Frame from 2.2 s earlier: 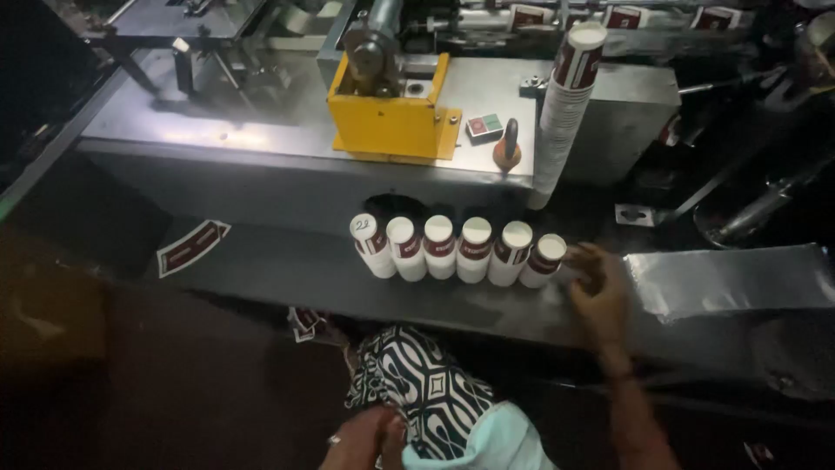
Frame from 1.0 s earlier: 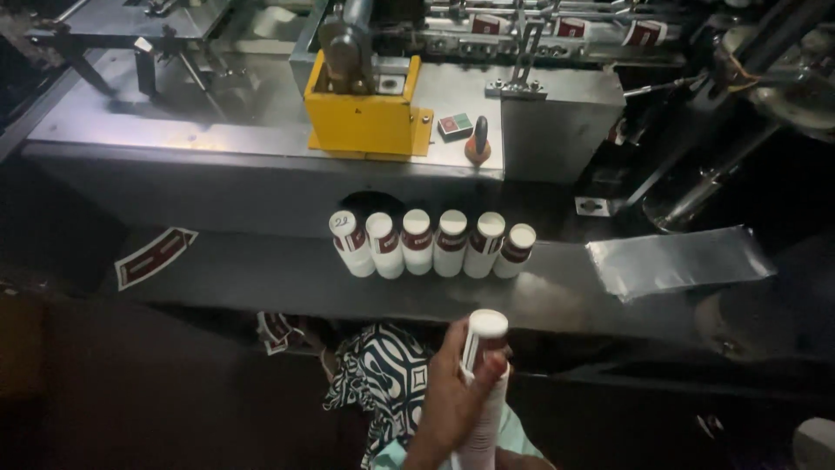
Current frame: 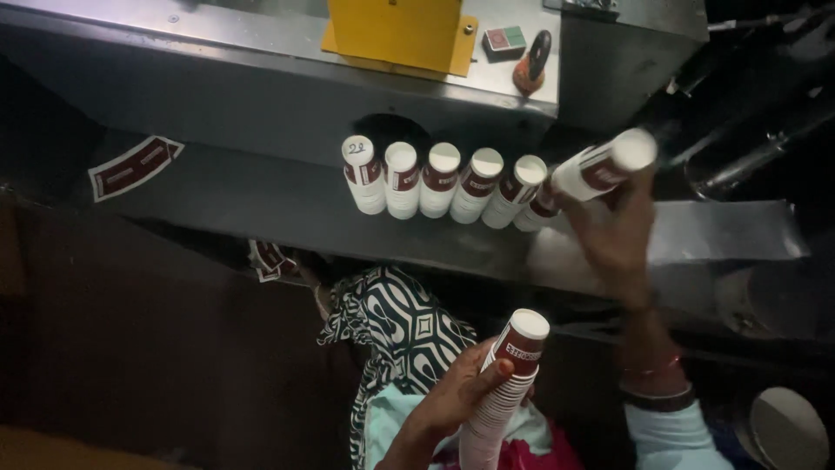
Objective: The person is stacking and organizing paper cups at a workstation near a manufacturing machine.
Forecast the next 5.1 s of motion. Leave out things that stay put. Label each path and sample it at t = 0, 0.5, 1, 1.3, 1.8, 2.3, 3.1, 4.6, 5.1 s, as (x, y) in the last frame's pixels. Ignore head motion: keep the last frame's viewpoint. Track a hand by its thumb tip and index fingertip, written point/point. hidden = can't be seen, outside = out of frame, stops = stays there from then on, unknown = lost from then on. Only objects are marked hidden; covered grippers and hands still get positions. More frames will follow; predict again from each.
tall stack of paper cups: (504, 389) (467, 367) (471, 369) (483, 360) (483, 429) (479, 421) (520, 319) (581, 335) (542, 325)
stack of paper cups: (603, 167) (555, 199) (546, 201) stops
stack of paper cups: hidden hidden hidden hidden (605, 231) (578, 206) (582, 213) stops
stack of paper cups: hidden hidden hidden hidden hidden hidden (657, 199) (650, 229) (633, 222)
left hand: (509, 358)/(527, 363) (481, 341)/(506, 352) (485, 340)/(507, 350) (487, 370)/(468, 324) (487, 453)/(483, 405) (483, 439)/(486, 400) (523, 335)/(516, 314) (550, 331)/(545, 310) (527, 322)/(516, 307)
right hand: (558, 201)/(607, 155) (533, 214)/(572, 167) (549, 244)/(559, 218) (500, 360)/(488, 316) (559, 261)/(591, 227) (563, 224)/(604, 183) (617, 229)/(663, 183) (597, 318)/(606, 283) (605, 237)/(648, 202)

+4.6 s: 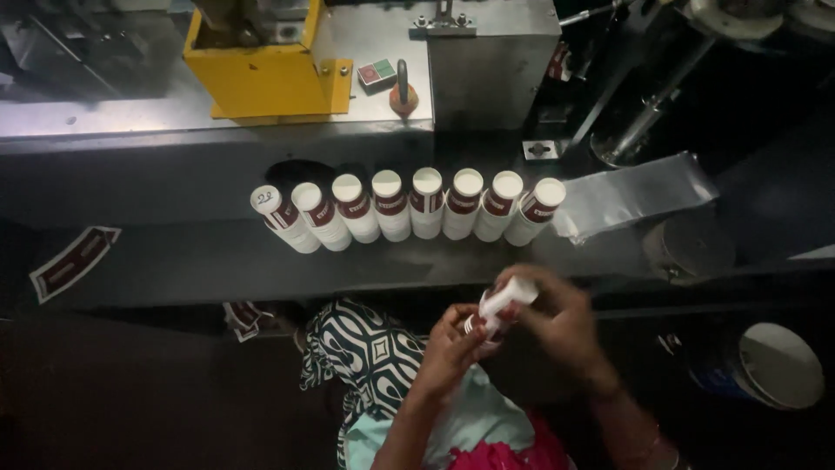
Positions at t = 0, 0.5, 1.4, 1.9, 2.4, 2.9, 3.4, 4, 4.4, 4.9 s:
tall stack of paper cups: (485, 326) (465, 323) (475, 332) (476, 332) (473, 332) (476, 330) (477, 331) (382, 343) (322, 363) (369, 278)
stack of paper cups: (535, 211) (530, 207) (554, 231) (563, 224) (546, 237) (554, 233) (557, 206) (530, 216) stops
left hand: (481, 327)/(481, 308) (460, 325)/(456, 311) (474, 333)/(467, 318) (473, 335)/(466, 318) (469, 338)/(464, 318) (475, 336)/(465, 317) (476, 337)/(467, 319) (342, 349)/(372, 329) (269, 376)/(300, 351) (310, 290)/(275, 277)
right hand: (510, 306)/(512, 271) (510, 227)/(539, 186) (536, 253)/(563, 217) (559, 223)/(588, 191) (538, 226)/(541, 216) (529, 250)/(572, 211) (524, 219)/(543, 195) (403, 302)/(383, 273) (328, 289)/(298, 254) (347, 302)/(339, 269)

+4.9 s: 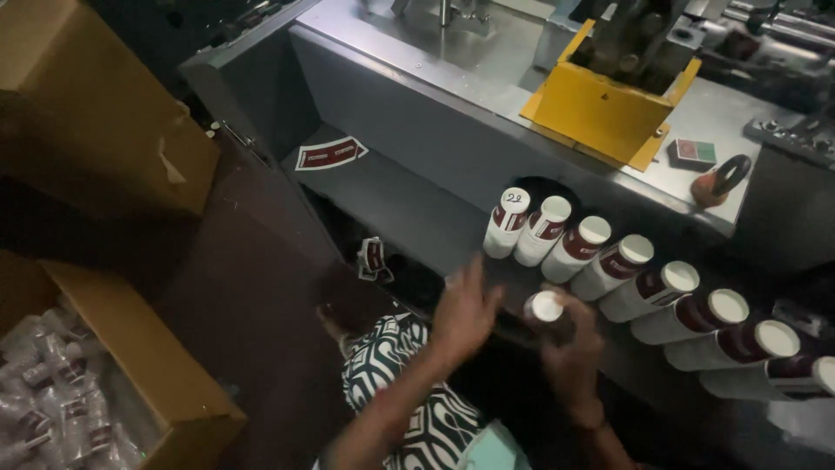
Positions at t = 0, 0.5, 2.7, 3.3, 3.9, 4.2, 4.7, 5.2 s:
tall stack of paper cups: (545, 313) (539, 288) (497, 265) (497, 265) (497, 265) (497, 265) hidden hidden
paper cup stack marked 28: (506, 222) (482, 225) (469, 240) stops
tall stack of paper cups: hidden hidden outside outside (517, 364) (437, 337) (356, 329) (377, 319)
stack of paper cups: hidden hidden hidden hidden hidden (593, 262) (481, 249) (455, 248)
left hand: (502, 290)/(481, 259) (479, 255)/(481, 232) unknown
right hand: (531, 323)/(549, 293) (530, 297)/(546, 274) outside outside (514, 401)/(530, 324) (513, 308)/(530, 276) (456, 273)/(489, 246) (462, 242)/(485, 213)

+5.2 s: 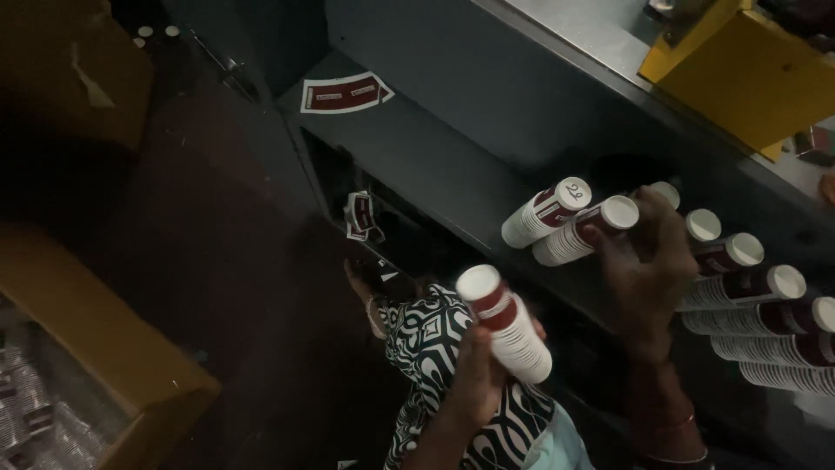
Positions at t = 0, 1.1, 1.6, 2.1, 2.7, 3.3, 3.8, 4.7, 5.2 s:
tall stack of paper cups: (505, 324) (629, 258) (631, 251) (643, 242) (623, 254) (623, 254) (647, 260) (657, 277) (657, 277)
short stack of paper cups: hidden hidden hidden hidden (640, 292) (584, 335) (543, 328) stops
left hand: (479, 325)/(520, 309) (551, 315)/(529, 283) (555, 317)/(546, 294) (550, 314)/(547, 299) (560, 322)/(557, 309) (616, 350)/(592, 309) (574, 336)/(553, 307) stops
right hand: (592, 223)/(641, 191) (596, 283)/(626, 262) (627, 264)/(688, 229) (650, 239)/(715, 212) (640, 308)/(669, 292) (605, 357)/(621, 327) (621, 279)/(681, 246) (643, 303)/(707, 265) (652, 301)/(724, 261)

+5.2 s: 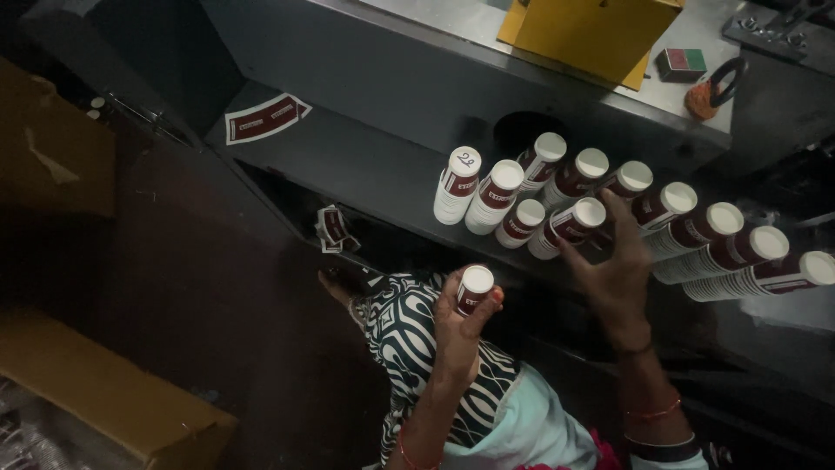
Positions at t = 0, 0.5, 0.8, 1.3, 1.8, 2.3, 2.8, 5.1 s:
short stack of paper cups: (474, 290) (475, 290) (475, 292) (478, 293) (476, 290) (471, 283) (513, 288) (545, 238)
left hand: (498, 292)/(484, 270) (499, 293)/(485, 272) (501, 292)/(485, 272) (503, 294)/(486, 270) (503, 293)/(488, 271) (485, 293)/(463, 268) (525, 304)/(499, 270) (453, 289)/(431, 250)
right hand: (561, 242)/(606, 191) (544, 237)/(588, 193) (534, 231)/(541, 218) (560, 229)/(566, 212) (543, 252)/(589, 216) (545, 249)/(587, 225) (521, 310)/(536, 271) (740, 418)/outside

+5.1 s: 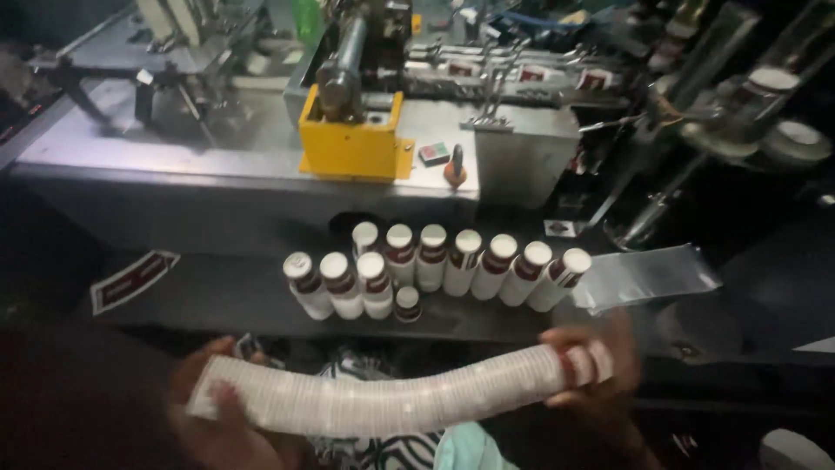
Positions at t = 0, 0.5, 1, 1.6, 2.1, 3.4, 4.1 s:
long stack of paper cups: (398, 405) (430, 396) (419, 404) (333, 461) (331, 465) (336, 463) (343, 460)
stack of paper cups: hidden hidden hidden (427, 287) (409, 289) (411, 280) (403, 293)
left hand: (254, 377)/(237, 350) outside (398, 438)/(391, 395) (319, 444)/(347, 412) (313, 442)/(345, 415) (318, 438)/(348, 414) (327, 434)/(349, 413)
right hand: (536, 398)/(569, 320) (441, 333)/(428, 311) (429, 420)/(422, 363) (382, 321)/(404, 287) (371, 307)/(395, 258) (384, 291)/(401, 243) (373, 320)/(380, 276)

